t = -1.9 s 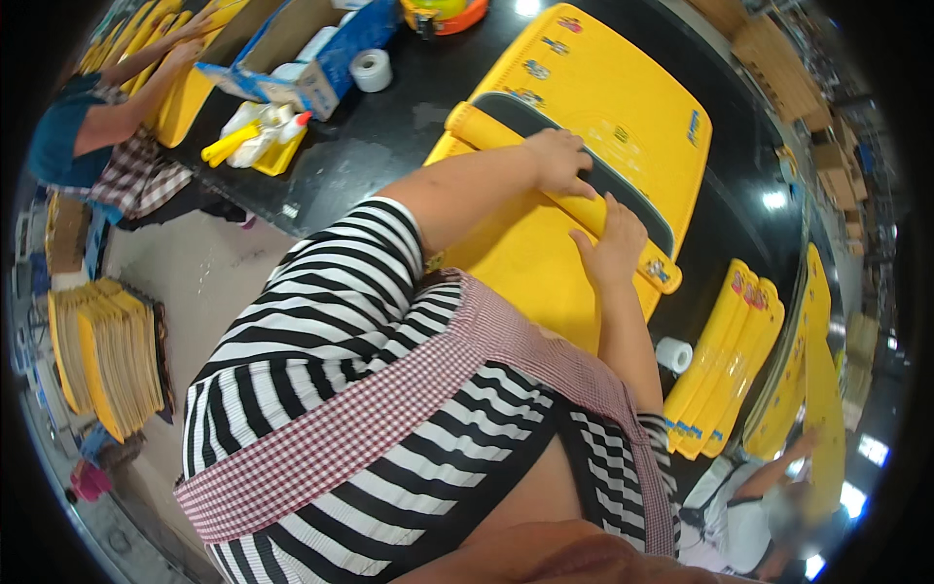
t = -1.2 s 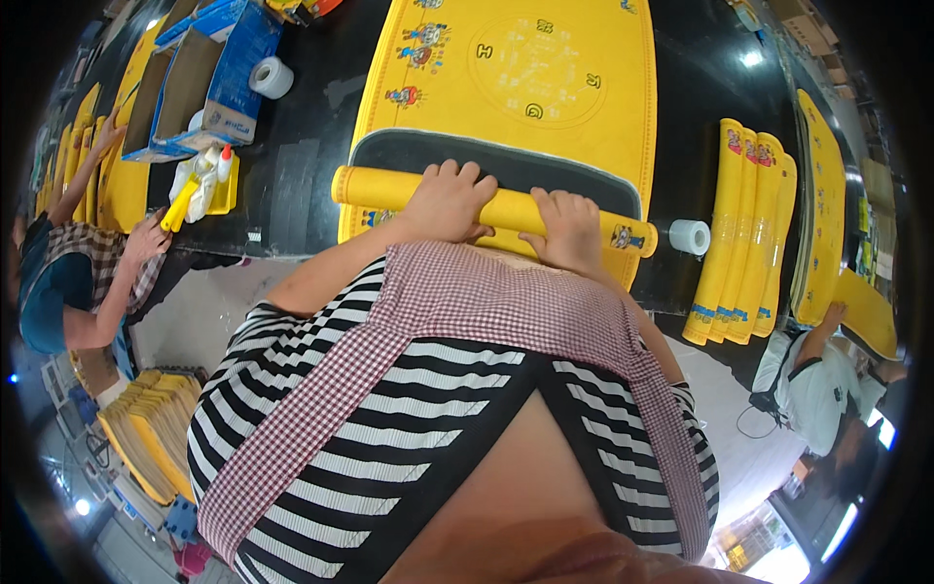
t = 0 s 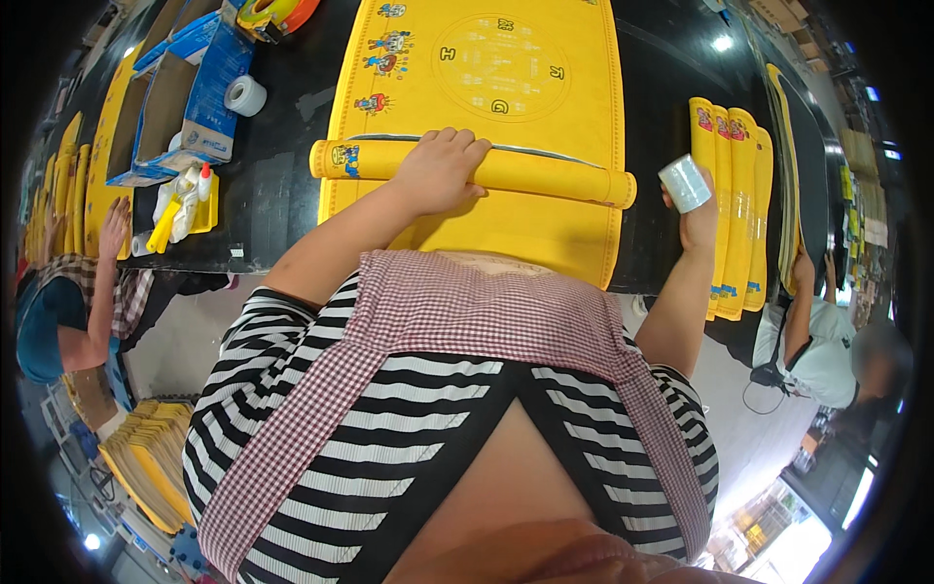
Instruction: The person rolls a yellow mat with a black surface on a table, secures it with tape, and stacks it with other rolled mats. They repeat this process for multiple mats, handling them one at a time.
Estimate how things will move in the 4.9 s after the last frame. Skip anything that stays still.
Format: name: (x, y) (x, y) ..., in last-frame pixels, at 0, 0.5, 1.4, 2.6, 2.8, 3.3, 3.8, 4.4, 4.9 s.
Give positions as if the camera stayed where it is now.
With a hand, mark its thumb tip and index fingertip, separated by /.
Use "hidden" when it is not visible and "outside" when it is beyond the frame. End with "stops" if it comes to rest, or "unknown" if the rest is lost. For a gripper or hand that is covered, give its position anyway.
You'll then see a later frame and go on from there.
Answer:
yellow mat with black backing: (482, 166) (477, 169) (475, 182) (483, 70) (480, 103) (472, 78) (474, 28) (561, 114) (737, 188)
roll of clear tape: (684, 184) (514, 154) (491, 210) (508, 53) (504, 148) (498, 97) (487, 53) (579, 133) (720, 233)
left hand: (479, 189)/(486, 145) (502, 188)/(496, 114) (453, 138)/(443, 132) (472, 89)/(473, 58) (471, 133)/(472, 105) (465, 77)/(458, 51) (464, 52)/(458, 23) (547, 141)/(532, 98) (399, 228)/(407, 203)
right hand: (682, 174)/(678, 162) (504, 150)/(505, 147) (495, 200)/(499, 141) (495, 67)/(495, 51) (495, 151)/(490, 118) (484, 104)/(486, 74) (481, 59)/(477, 36) (573, 125)/(555, 114) (719, 231)/(717, 218)

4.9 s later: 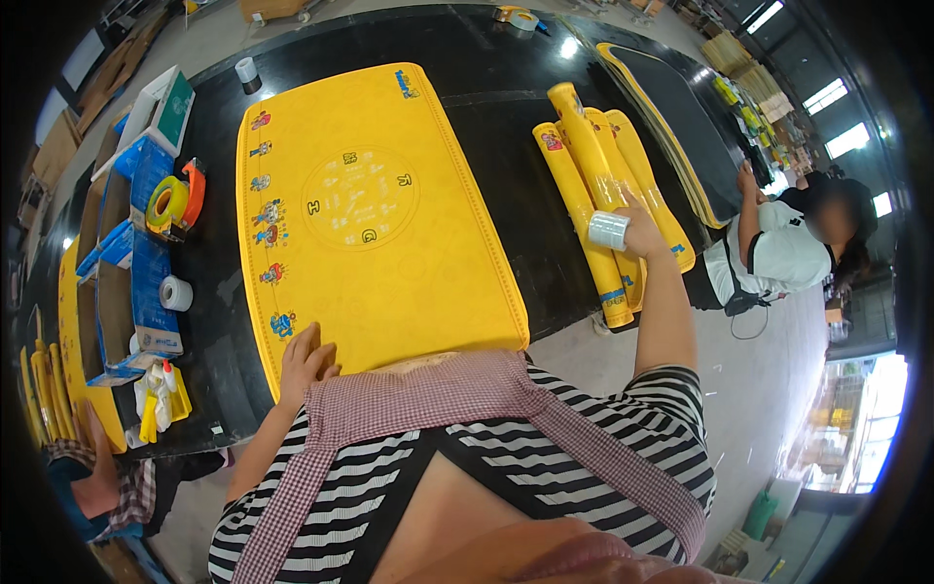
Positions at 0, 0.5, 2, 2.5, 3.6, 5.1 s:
roll of clear tape: (609, 231) (549, 262) hidden (549, 260) stops
yellow mat with black backing: (368, 222) (368, 222) (404, 190) (376, 99) outside (348, 204)
left hand: (337, 368)/(334, 346) (317, 381)/(306, 361) (432, 331)/(388, 278) (277, 251)/(274, 243) unknown
right hand: (610, 228)/(605, 218) (561, 255)/(559, 249) (410, 132)/(400, 130) outside outside (451, 274)/(453, 233)

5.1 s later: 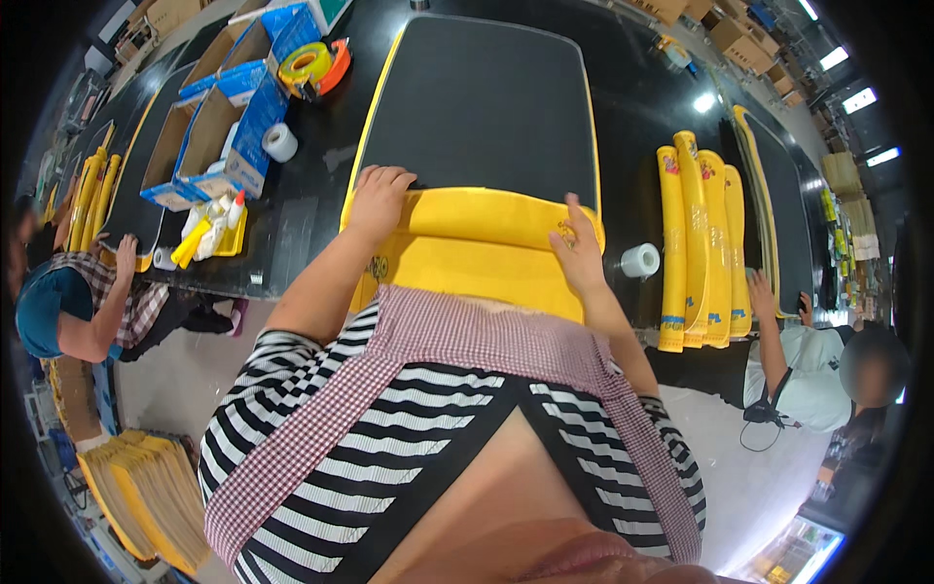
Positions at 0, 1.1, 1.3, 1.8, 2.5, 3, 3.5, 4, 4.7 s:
yellow mat with black backing: (479, 139) (469, 196) (469, 198) (473, 196) (470, 198) (471, 193) (475, 191) (473, 189) (475, 173)
left hand: (408, 191)/(412, 178) (443, 273)/(445, 261) (443, 274)/(446, 264) (447, 253)/(440, 254) (419, 270)/(427, 251) (416, 251)/(388, 251) (407, 250)/(385, 239) (405, 246)/(384, 239) (392, 232)/(395, 224)
right hand: (551, 234)/(567, 201) (514, 282)/(508, 268) (512, 284)/(507, 273) (512, 266)/(517, 260) (530, 291)/(523, 267) (547, 269)/(559, 267) (547, 272)/(561, 266) (546, 274)/(559, 272) (561, 257)/(560, 246)

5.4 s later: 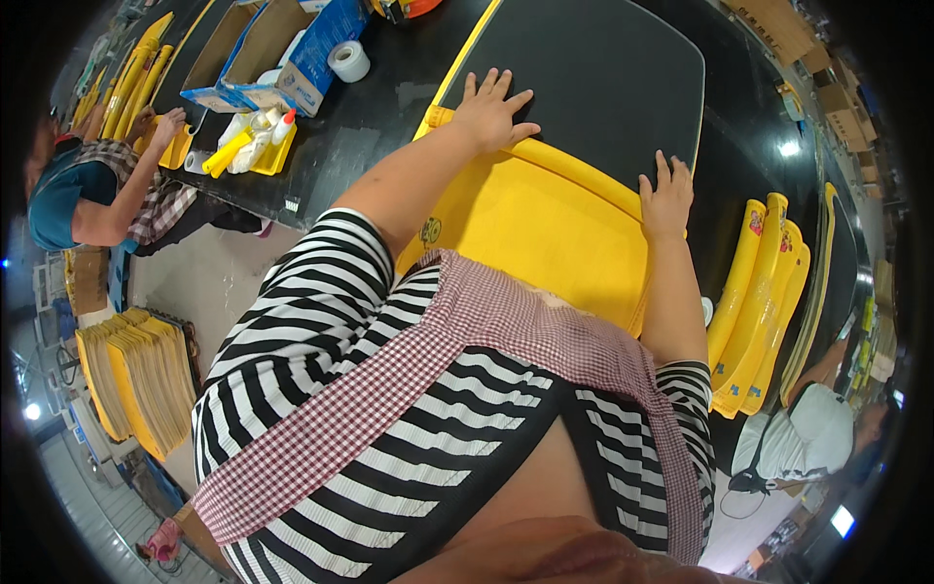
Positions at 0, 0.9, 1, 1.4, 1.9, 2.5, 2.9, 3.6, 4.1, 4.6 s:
yellow mat with black backing: (576, 117) (587, 106) (582, 116) (537, 218) (550, 175) (581, 114) (569, 132) (542, 211) (530, 224) (535, 224)
left hand: (534, 129)/(528, 91) (531, 125)/(537, 100) (530, 138)/(534, 115) (495, 252)/(510, 216) (539, 222)/(554, 201) (581, 116)/(567, 108) (452, 89)/(445, 89) (394, 179)/(378, 160) stops
right hand: (648, 176)/(659, 155) (619, 166)/(631, 149) (617, 181)/(628, 162) (580, 289)/(596, 257) (579, 220)/(597, 178) (619, 169)/(634, 141) (633, 207)/(652, 186) (633, 279)/(653, 271) (635, 300)/(639, 299) (624, 290)/(636, 283)

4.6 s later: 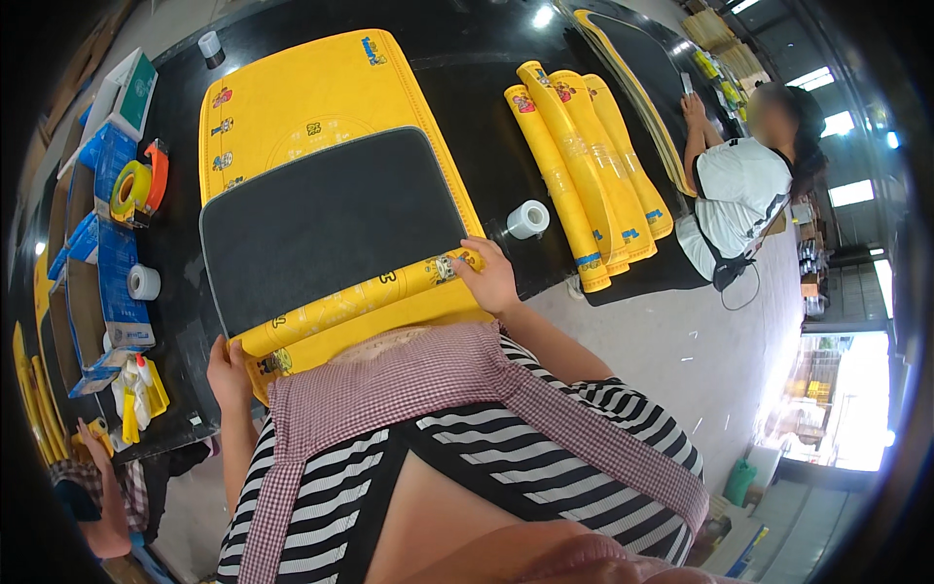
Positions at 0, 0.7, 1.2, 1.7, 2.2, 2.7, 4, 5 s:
yellow mat with black backing: (350, 282) (348, 283) (336, 273) (342, 274) (316, 236) (319, 192) (357, 272) (355, 249)
left hand: (235, 343)/(220, 337) (238, 336)/(226, 334) (231, 308)/(222, 319) (216, 323)/(221, 321) (348, 273)/(321, 227) (329, 215)/(309, 188) (238, 313)/(223, 296) (346, 278)/(347, 234)
right hand: (458, 262)/(465, 246) (452, 264)/(460, 244) (439, 225)/(442, 204) (398, 281)/(395, 251) (382, 189)/(377, 176) (363, 199)/(351, 163) (458, 250)/(471, 222) (534, 223)/(528, 212)

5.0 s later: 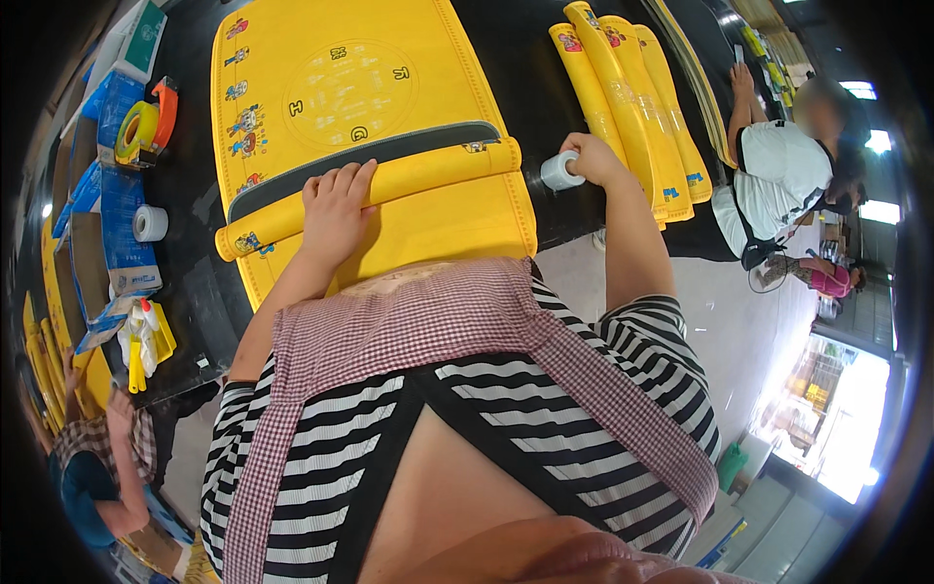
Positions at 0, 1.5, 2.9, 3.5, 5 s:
roll of clear tape: (562, 171) (397, 257) (336, 74) (365, 179) (561, 180)
yellow mat with black backing: (379, 178) (365, 204) (336, 97) (343, 152) (371, 131)
left hand: (368, 209)/(372, 162) (360, 179)/(346, 175) (326, 120)/(321, 87) (328, 141)/(314, 125) (348, 166)/(328, 130)
right hand: (572, 166)/(566, 154) (389, 236)/(377, 168) (339, 78)/(335, 71) (362, 175)/(349, 145) (575, 176)/(577, 168)

